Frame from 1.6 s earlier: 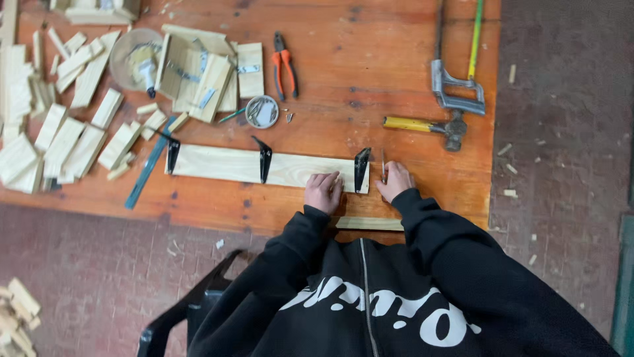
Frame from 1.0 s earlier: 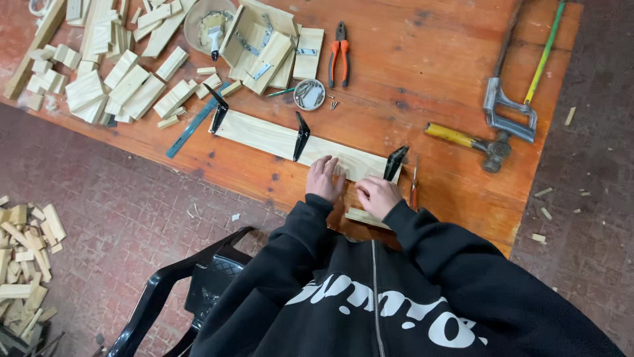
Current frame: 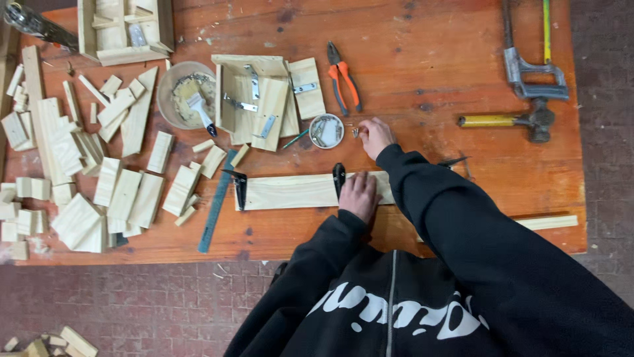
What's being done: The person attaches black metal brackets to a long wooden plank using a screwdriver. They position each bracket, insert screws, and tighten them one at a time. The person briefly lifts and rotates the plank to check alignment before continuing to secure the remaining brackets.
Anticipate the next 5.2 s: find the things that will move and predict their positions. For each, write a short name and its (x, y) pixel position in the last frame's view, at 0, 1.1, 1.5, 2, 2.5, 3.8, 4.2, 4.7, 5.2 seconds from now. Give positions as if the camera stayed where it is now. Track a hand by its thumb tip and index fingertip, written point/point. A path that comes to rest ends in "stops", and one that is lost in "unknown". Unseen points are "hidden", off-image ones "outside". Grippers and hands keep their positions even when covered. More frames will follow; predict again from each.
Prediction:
orange-handled screwdriver: (468, 171) (468, 171) (468, 171) (468, 171) hidden (502, 173) (495, 164) (489, 163) (485, 163)
small metal screw: (357, 130) (463, 185) (458, 174) hidden hidden hidden hidden hidden hidden
left hand: (380, 196)/(374, 176) (419, 191)/(414, 170) (447, 194)/(440, 167) (445, 194)/(439, 166) (444, 194)/(437, 165) (444, 170)/(434, 166) (445, 173)/(433, 167) (446, 173)/(434, 165) (447, 173)/(435, 161)
right hand: (360, 133)/(359, 125) (460, 188)/(462, 183) (456, 173)/(455, 169) (452, 174)/(446, 173) (448, 170)/(446, 170) (506, 179)/(516, 169) (499, 170)/(508, 161) (493, 169)/(501, 158) (490, 165)/(498, 151)

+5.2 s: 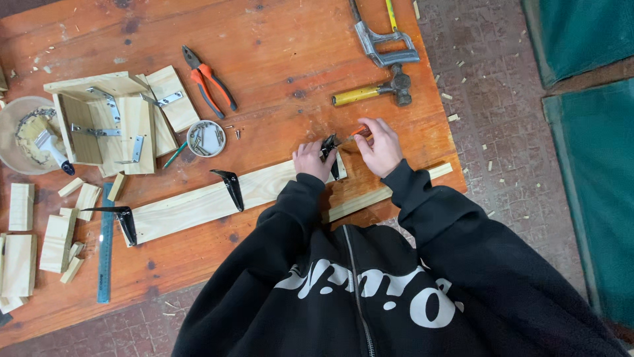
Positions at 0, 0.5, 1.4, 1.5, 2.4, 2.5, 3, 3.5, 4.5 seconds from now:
orange-handled screwdriver: (354, 136) (347, 139) (346, 139) (344, 138) (340, 140) (340, 141) (344, 146) stops
right hand: (357, 137)/(360, 123) (345, 136)/(354, 134) (351, 145)/(351, 132) (344, 143)/(352, 134) (348, 145)/(345, 131) (349, 143)/(346, 136) (357, 149)/(364, 146) (352, 149)/(344, 140) (348, 144)/(356, 144)

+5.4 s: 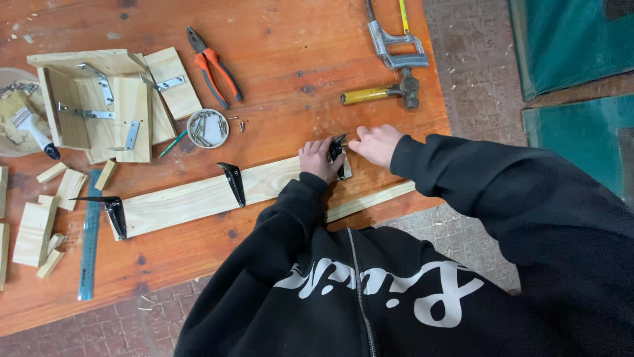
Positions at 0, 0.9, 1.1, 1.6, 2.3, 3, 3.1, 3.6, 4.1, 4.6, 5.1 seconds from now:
orange-handled screwdriver: (347, 145) (348, 146) (346, 143) (351, 146) (363, 149) (362, 142) stops
small metal screw: (243, 126) (243, 126) (243, 126) (243, 126) (243, 126) (243, 126) (243, 126) (243, 124) (265, 147) (345, 153) (338, 154)
left hand: (343, 156)/(332, 137) (343, 154)/(332, 138) (344, 156)/(333, 137) (344, 155)/(333, 135) (324, 174)/(315, 162) (284, 172)/(272, 163) (283, 172)/(272, 164) (276, 174)/(270, 164) (273, 176)/(269, 169) (314, 182)/(311, 176) (336, 172)/(323, 149)
right hand: (365, 146)/(355, 143) (352, 149)/(361, 148) (360, 144)/(361, 144) (353, 148)/(362, 147) (363, 163)/(369, 157) (297, 185)/(301, 179) (291, 177)/(294, 171) (242, 128)/(244, 119) (259, 149)/(259, 145) (345, 158)/(347, 154) (339, 153)/(338, 152)

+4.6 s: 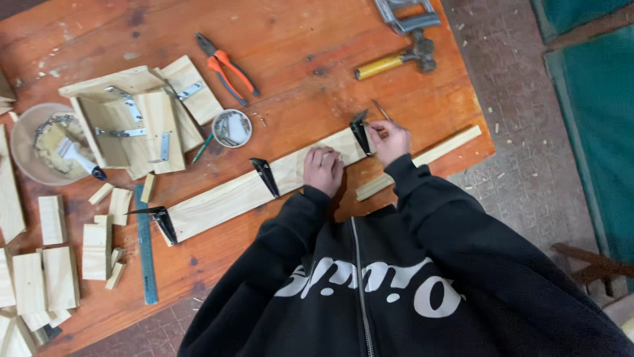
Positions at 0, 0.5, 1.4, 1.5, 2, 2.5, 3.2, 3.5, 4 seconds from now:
orange-handled screwdriver: (382, 112) (382, 112) (382, 112) (382, 112) (382, 112) (410, 121) (379, 117) (371, 118) (366, 122)
left hand: (341, 160)/(338, 154) (361, 146)/(344, 126) (357, 143)/(352, 130) (356, 139)/(352, 130) (356, 132)/(356, 131) stops
right hand: (368, 131)/(370, 126) (362, 126)/(360, 125) (351, 134)/(356, 133) (352, 133)/(360, 131) (377, 134)/(378, 128) (412, 128)/(416, 117) (380, 119)/(381, 112) (375, 118)/(377, 112) (374, 126)/(376, 122)

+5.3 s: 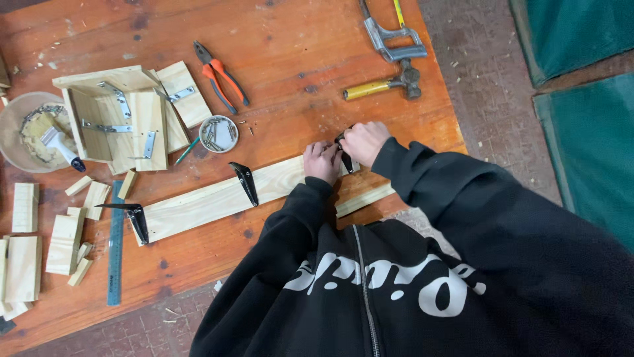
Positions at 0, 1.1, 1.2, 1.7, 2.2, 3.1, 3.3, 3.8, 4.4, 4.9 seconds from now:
left hand: (339, 150)/(337, 146) (326, 156)/(321, 149) (327, 157)/(321, 148) (328, 158)/(322, 148) (328, 158)/(322, 148) (340, 163)/(328, 143) stops
right hand: (342, 142)/(354, 142) (335, 150)/(338, 159) (340, 149)/(342, 153) (348, 153)/(352, 158) (351, 154)/(359, 152) (349, 150)/(356, 148) (348, 148)/(354, 149) (349, 147)/(351, 152) (338, 151)/(341, 158) (344, 146)/(344, 148)

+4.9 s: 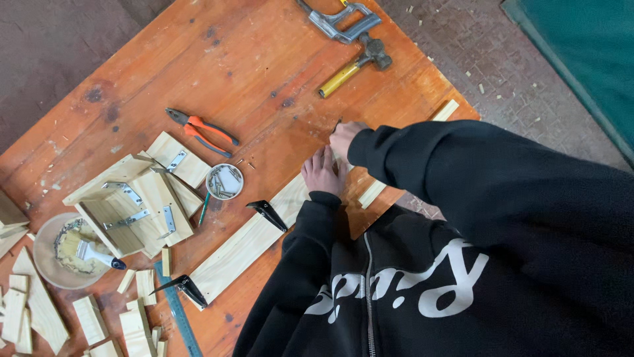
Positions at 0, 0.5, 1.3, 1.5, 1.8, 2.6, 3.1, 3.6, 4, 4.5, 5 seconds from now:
long wooden plank with black brackets: (274, 217) (274, 217) (274, 217) (274, 217) (274, 217) (274, 217) (274, 225) (272, 224) (272, 228) (271, 229) (262, 230)
orange-handled screwdriver: hidden hidden hidden (361, 139) (380, 122) (376, 127) (380, 130) stops
left hand: (343, 163)/(328, 147) (345, 162)/(329, 147) (340, 154)/(333, 150) (340, 150)/(337, 147) (340, 151)/(340, 148) (343, 155)/(339, 152) (347, 183)/(322, 180) (339, 192)/(317, 184) (280, 250)/(269, 249) (280, 256)/(274, 254) (224, 269)/(243, 246)
right hand: (341, 144)/(341, 146) (347, 148)/(346, 150) (340, 149)/(338, 144) (372, 139)/(367, 139) (384, 126)/(379, 118) (384, 134)/(383, 122) (366, 164)/(356, 149) (360, 162)/(352, 147) (326, 223)/(321, 212) (291, 242)/(266, 206) (282, 243)/(262, 216)

